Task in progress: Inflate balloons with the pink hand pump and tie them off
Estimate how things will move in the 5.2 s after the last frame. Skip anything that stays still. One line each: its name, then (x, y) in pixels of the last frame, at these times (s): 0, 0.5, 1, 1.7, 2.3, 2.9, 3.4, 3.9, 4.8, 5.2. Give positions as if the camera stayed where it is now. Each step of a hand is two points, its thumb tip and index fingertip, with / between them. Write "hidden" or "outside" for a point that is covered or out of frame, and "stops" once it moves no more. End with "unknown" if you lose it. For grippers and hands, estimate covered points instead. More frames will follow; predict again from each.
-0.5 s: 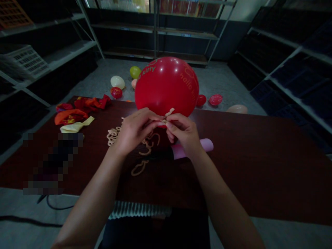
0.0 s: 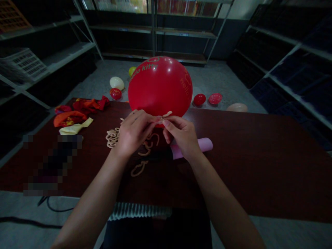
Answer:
red Hello Kitty balloon: (160, 89) (165, 88) (167, 90) (170, 92) (171, 94) (168, 88) (153, 24) (137, 100) stops
pink hand pump: (178, 151) (178, 151) (178, 151) (178, 151) (178, 151) (178, 151) (178, 151) (178, 151) (171, 156) (181, 153)
pale yellow balloon: (74, 128) (74, 128) (74, 128) (74, 128) (74, 128) (74, 128) (74, 128) (74, 128) (86, 125) (105, 112)
beige elastic tie: (165, 117) (167, 116) (158, 119) (149, 118) (146, 121) (146, 120) (162, 68) hidden hidden hidden
left hand: (158, 123)/(158, 122) (165, 127)/(167, 117) (157, 112)/(155, 115) (142, 102)/(142, 110) (132, 100)/(138, 111) (131, 102)/(140, 112) (155, 57)/(163, 64) (124, 106)/(120, 94) (86, 131)/(83, 128) (98, 101)/(104, 104)
right hand: (161, 120)/(160, 124) (166, 119)/(164, 120) (158, 122)/(155, 125) (156, 125)/(155, 129) (154, 128)/(153, 133) (159, 126)/(156, 130) (167, 122)/(160, 119) (158, 137)/(156, 137) (161, 152)/(160, 144) (172, 124)/(170, 123)

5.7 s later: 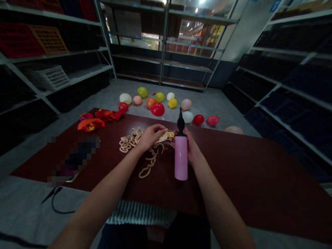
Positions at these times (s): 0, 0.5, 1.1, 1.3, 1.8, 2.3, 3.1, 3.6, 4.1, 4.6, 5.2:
pink hand pump: (181, 151) (179, 154) (181, 152) (181, 153) (178, 156) (175, 158) (173, 163) (175, 163) (175, 161) (178, 161) (169, 165)
pale yellow balloon: (165, 136) (162, 132) (169, 133) (169, 132) (157, 126) (159, 129) (146, 121) (151, 122) (152, 122) (152, 123) (141, 127)
left hand: (168, 129)/(166, 131) (163, 133)/(163, 125) (154, 120)/(158, 133) (163, 126)/(171, 140) (162, 127)/(162, 129) (165, 128)/(167, 132) (148, 119)/(153, 116) (156, 121)/(160, 119) (159, 121)/(166, 125) (162, 123)/(169, 127) (149, 115)/(158, 125)
right hand: (184, 127)/(174, 133) (178, 129)/(169, 134) (182, 128)/(172, 128) (182, 128)/(171, 127) (176, 131)/(166, 128) (171, 133)/(161, 132) (162, 143)/(154, 141) (164, 140)/(156, 138) (167, 138)/(157, 137) (169, 136)/(157, 137) (158, 148)/(154, 144)

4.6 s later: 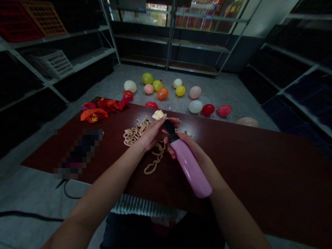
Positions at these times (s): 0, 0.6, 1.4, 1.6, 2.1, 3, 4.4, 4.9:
pink hand pump: (187, 160) (177, 163) (159, 138) (160, 135) (172, 130) (162, 135) (165, 133) (163, 129)
pale yellow balloon: (158, 115) (145, 119) (118, 118) (110, 120) (81, 115) (111, 116) (101, 115) (99, 117)
left hand: (169, 115)/(177, 119) (154, 105)/(164, 117) (128, 103)/(130, 117) (120, 103)/(123, 118) (107, 102)/(111, 117) (134, 110)/(135, 123) (125, 108)/(125, 119) (124, 106)/(125, 119)
right hand: (177, 131)/(164, 131) (165, 145)/(160, 138) (163, 150)/(162, 135) (170, 145)/(167, 131) (183, 138)/(183, 129) (171, 144)/(174, 138) (173, 142)/(179, 134) (173, 136)/(178, 128)

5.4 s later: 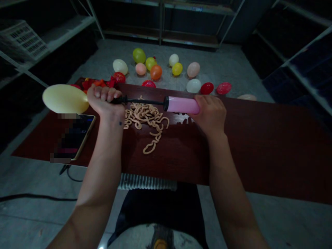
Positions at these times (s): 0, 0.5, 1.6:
pink hand pump: (178, 104) (169, 111) (179, 104)
pale yellow balloon: (65, 100) (83, 100) hidden
left hand: (97, 85)/(99, 96) (114, 88)/(117, 101) unknown
right hand: (191, 110)/(195, 100) (181, 116)/(184, 112) (193, 109)/(195, 100)

